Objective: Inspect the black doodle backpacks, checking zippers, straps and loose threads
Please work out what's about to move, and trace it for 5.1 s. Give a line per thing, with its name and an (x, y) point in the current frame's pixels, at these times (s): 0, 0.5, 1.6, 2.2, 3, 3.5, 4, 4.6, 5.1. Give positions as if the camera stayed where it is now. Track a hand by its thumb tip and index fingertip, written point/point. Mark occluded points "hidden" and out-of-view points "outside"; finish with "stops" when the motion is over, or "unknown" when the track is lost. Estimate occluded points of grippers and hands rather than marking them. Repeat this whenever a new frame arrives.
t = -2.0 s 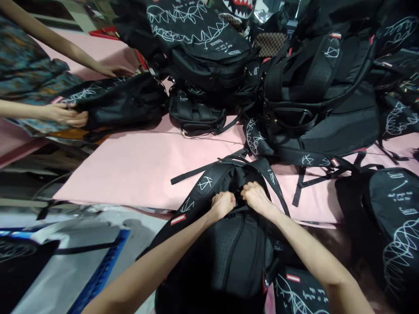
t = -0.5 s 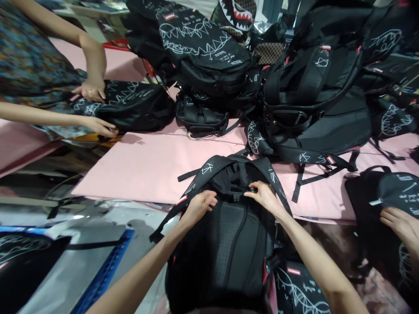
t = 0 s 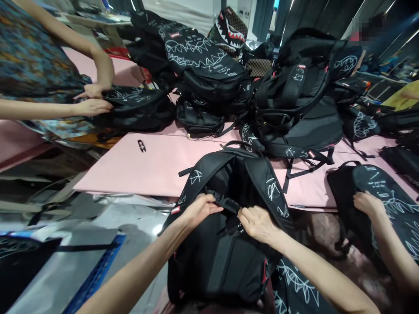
black doodle backpack: (224, 231) (228, 205) (229, 200) (228, 199) (221, 200) (231, 192) (237, 196) (242, 203) (245, 210)
small thread snips: (240, 229) hidden hidden hidden (278, 232) (280, 236) (274, 258) (308, 257) (299, 259)
left hand: (218, 198)/(217, 198) (214, 224)/(214, 226) (214, 218)/(215, 217) (214, 218)/(216, 217) (170, 208)/(175, 205) (193, 218)/(191, 220) (200, 220)/(199, 226) (206, 220)/(200, 243) (206, 216)/(200, 245)
right hand: (241, 215)/(241, 218) (244, 226)/(245, 213) (243, 213)/(242, 208) (240, 210)/(237, 208) (263, 233)/(262, 232) (271, 235)/(267, 239) (268, 256)/(268, 254) (295, 250)/(292, 251) (299, 258)/(294, 249)

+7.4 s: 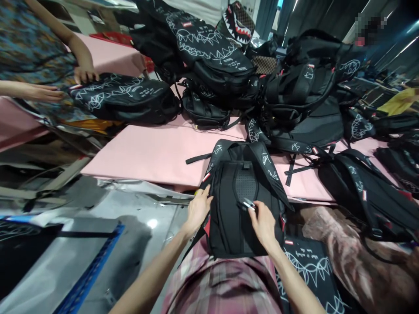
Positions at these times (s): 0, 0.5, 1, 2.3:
small thread snips: (249, 206) (222, 194) (224, 195) (286, 178)
left hand: (212, 197)/(213, 187) (215, 192)/(216, 194) (206, 191)/(208, 199) (196, 176)/(195, 173)
right hand: (252, 208)/(254, 202) (225, 195)/(226, 196) (231, 195)/(230, 195) (283, 180)/(284, 176)

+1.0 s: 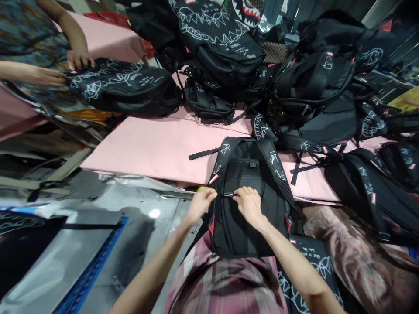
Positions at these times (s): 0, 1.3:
small thread snips: (230, 195) (294, 180)
left hand: (211, 191)/(212, 199) (201, 175)/(199, 171)
right hand: (236, 196)/(235, 196) (291, 182)/(292, 177)

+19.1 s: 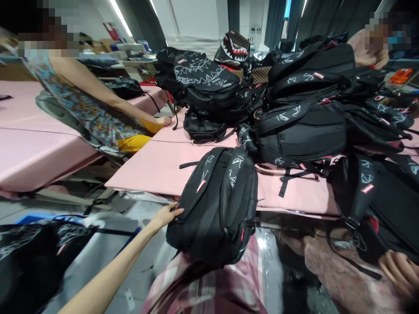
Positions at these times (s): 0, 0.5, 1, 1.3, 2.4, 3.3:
black doodle backpack: (216, 205) (218, 210) (193, 219) (195, 219) (194, 220) (194, 208)
small thread snips: hidden hidden hidden (231, 218) (210, 179) (199, 165)
left hand: (182, 209)/(180, 208) (187, 208)/(188, 203) (172, 213)/(172, 203) (181, 231)/(183, 230) (191, 167)/(191, 170) (189, 163)/(187, 165)

